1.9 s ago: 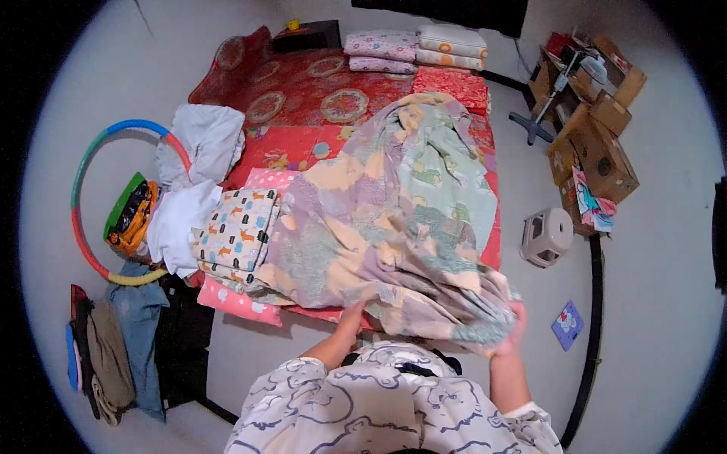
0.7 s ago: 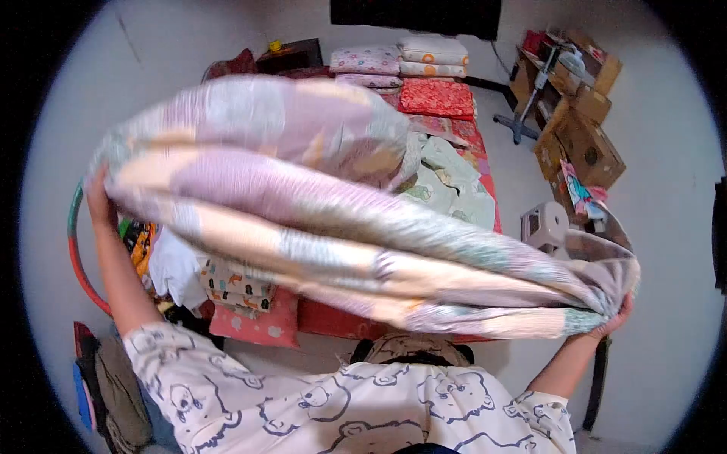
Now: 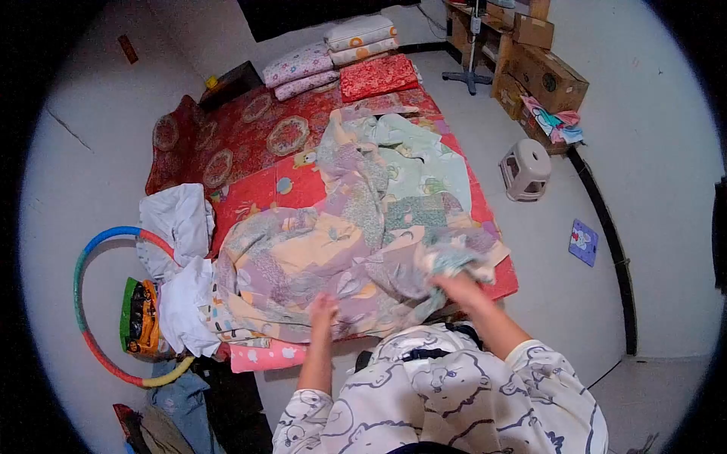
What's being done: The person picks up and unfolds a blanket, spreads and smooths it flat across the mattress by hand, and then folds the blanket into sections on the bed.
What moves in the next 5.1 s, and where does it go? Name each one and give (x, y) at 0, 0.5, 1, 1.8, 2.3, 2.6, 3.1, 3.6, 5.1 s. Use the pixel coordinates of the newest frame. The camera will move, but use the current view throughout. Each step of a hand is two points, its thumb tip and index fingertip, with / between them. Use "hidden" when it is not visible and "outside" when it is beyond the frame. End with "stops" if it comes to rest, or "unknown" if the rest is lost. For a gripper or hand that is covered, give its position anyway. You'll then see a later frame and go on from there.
left hand: (331, 301)/(329, 292) (450, 290)/(453, 287) (447, 352)/(448, 346) (450, 273)/(451, 269) (446, 274)/(440, 270) (462, 264)/(458, 262) (486, 183)/(484, 189) (468, 149)/(469, 155) (421, 126)/(418, 129)
right hand: (431, 277)/(434, 265) (475, 288)/(459, 306) (464, 237)/(455, 238) (537, 270)/(523, 270) (584, 214)/(574, 216) (579, 201)/(571, 203) (529, 126)/(529, 130) (491, 94)/(491, 97) (405, 111)/(410, 116)

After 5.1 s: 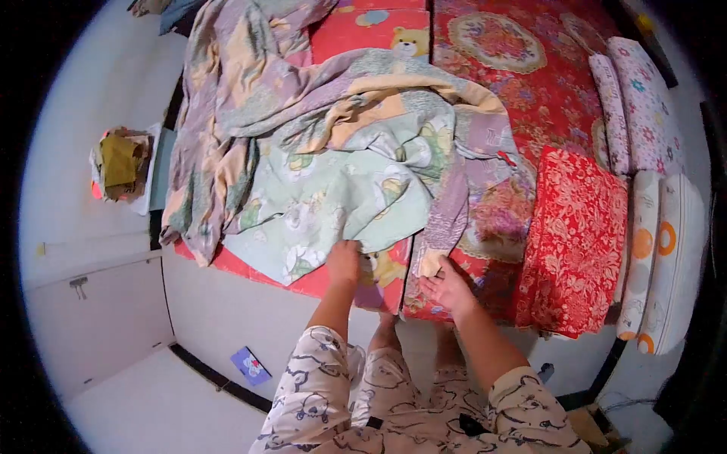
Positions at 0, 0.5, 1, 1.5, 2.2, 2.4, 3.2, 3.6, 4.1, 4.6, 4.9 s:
pastel patchwork blanket with green bear panel: (307, 125) (311, 126) (331, 127) (339, 145) (312, 154) (320, 135) (357, 132) (375, 132) (414, 127) (424, 147) (415, 161)
left hand: (362, 253)/(362, 246) (464, 354)/(475, 342) (477, 320)/(478, 315) (406, 229)/(395, 210) (399, 221)/(395, 210) (399, 217)/(396, 210) (399, 220)/(397, 210) (403, 230)/(398, 210) (504, 310)/(509, 285) (450, 277)/(448, 262) (433, 274)/(427, 254)
right hand: (440, 251)/(431, 257) (622, 149)/(604, 134) (551, 241)/(540, 245) (499, 216)/(512, 203) (492, 136)/(491, 139) (585, 25)/(582, 25) (478, 190)/(479, 193) (461, 190)/(452, 191) (652, 253)/(644, 241) (602, 276)/(593, 277) (575, 302)/(574, 299)

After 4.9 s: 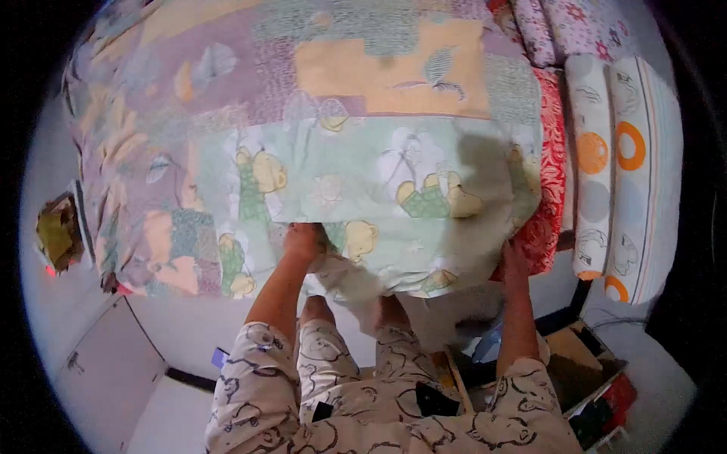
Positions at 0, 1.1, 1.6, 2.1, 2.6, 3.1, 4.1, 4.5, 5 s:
pastel patchwork blanket with green bear panel: (290, 119) (230, 178) (264, 166) (242, 184) (219, 177) (210, 191) (182, 293) (172, 298) (118, 208)
left hand: (318, 241)/(307, 221) (251, 293)/(257, 293) (244, 289)/(255, 283) (259, 300)/(265, 297) (235, 351)/(250, 339) (243, 342)/(252, 329) (223, 404)/(230, 393) (213, 389)/(221, 383) (133, 310)/(144, 296)
right hand: (504, 239)/(505, 233) (513, 229)/(534, 216) (385, 273)/(383, 251) (325, 312)/(331, 297) (330, 317)/(302, 308) (443, 337)/(429, 320) (502, 401)/(498, 384) (500, 412)/(498, 395) (584, 265)/(568, 245)

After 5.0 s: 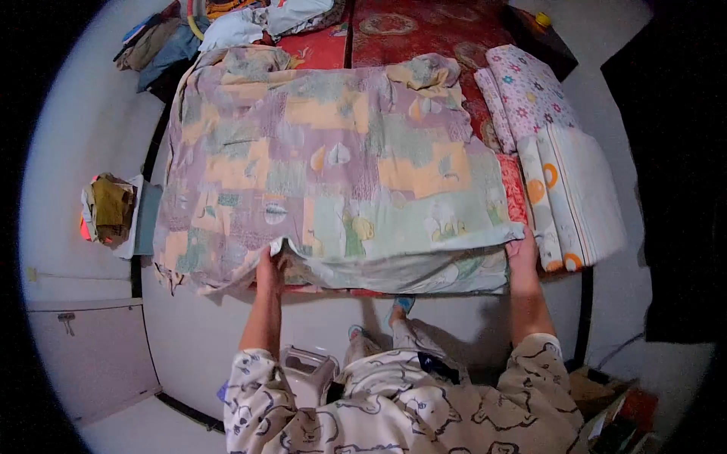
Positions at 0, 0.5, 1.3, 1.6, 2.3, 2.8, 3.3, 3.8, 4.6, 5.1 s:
pastel patchwork blanket with green bear panel: (329, 170) (359, 136) (355, 166) (335, 175) (305, 186) (267, 200) (249, 190) (217, 189) (233, 174) (231, 174)
left hand: (265, 245)/(276, 241) (292, 153)/(296, 155) (352, 248)/(354, 232) (353, 248)/(353, 233) (325, 243)/(323, 233) (311, 240)/(310, 234) (183, 262)/(191, 261) (154, 244)/(161, 242) (205, 197)/(203, 182) (190, 229)/(190, 216)
right hand: (527, 224)/(519, 221) (501, 146)/(497, 147) (495, 173)/(501, 156) (456, 214)/(456, 193) (432, 235)/(439, 217) (317, 237)/(316, 227) (280, 212)/(285, 213) (266, 168)/(266, 173) (254, 180)/(258, 162) (277, 225)/(280, 207)

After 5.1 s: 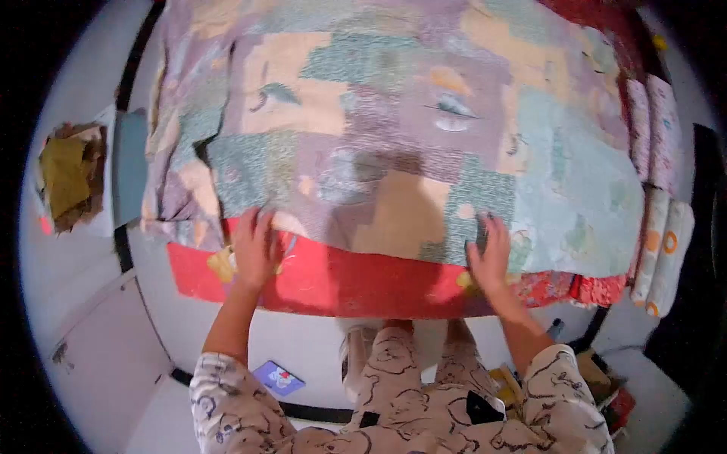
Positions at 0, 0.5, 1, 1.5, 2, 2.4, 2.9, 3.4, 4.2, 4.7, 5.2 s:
pastel patchwork blanket with green bear panel: (381, 119) (422, 131) (465, 115) (520, 127) (555, 142) (560, 148) (596, 161) (536, 158) (486, 165) (379, 168) (292, 133)
left hand: (268, 230)/(268, 205) (260, 201)/(263, 189) (244, 220)/(244, 211) (464, 261)/(475, 237) (524, 289)/(534, 261) (572, 286)/(574, 276) (590, 307)/(593, 296) (565, 320)/(573, 308) (436, 291)/(437, 263) (337, 272)/(328, 246) (300, 269)/(299, 246)
right hand: (474, 241)/(488, 214) (514, 265)/(525, 242) (528, 282)/(530, 262) (524, 289)/(532, 266) (619, 277)/(616, 273) (621, 262)/(615, 259) (656, 289)/(652, 289) (623, 300)/(626, 303) (527, 298)/(539, 272) (391, 279)/(407, 229) (291, 242)/(290, 210)

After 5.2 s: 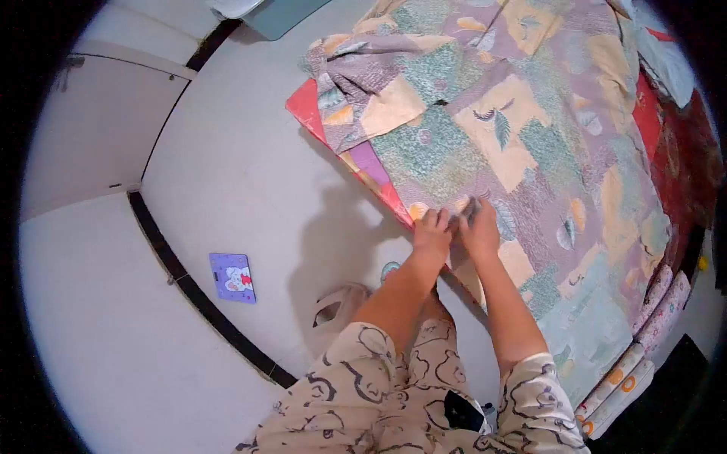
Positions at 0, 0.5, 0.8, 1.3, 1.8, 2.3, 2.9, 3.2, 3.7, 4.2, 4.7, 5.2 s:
pastel patchwork blanket with green bear panel: (523, 159) (518, 124) (520, 109) (523, 65) (487, 82) (483, 68) (507, 132) (513, 104) (501, 71) (493, 55) (479, 42) (479, 70)
left hand: (440, 240)/(447, 223) (406, 193)/(407, 177) (353, 102)/(354, 91) outside (318, 53)/(327, 43) (330, 20)/(338, 18) (251, 71)/(255, 73) (269, 73)/(273, 74) outside outside outside outside
right hand: (464, 219)/(482, 199) (426, 179)/(444, 169) (425, 179)/(444, 169) (435, 178)/(447, 169) (429, 186)/(444, 176) (365, 80)/(393, 74) (301, 119)/(299, 129) (316, 62)/(338, 80) (325, 70)/(354, 88) (349, 49)/(356, 61) (301, 18)/(313, 20) (278, 15)/(289, 17)

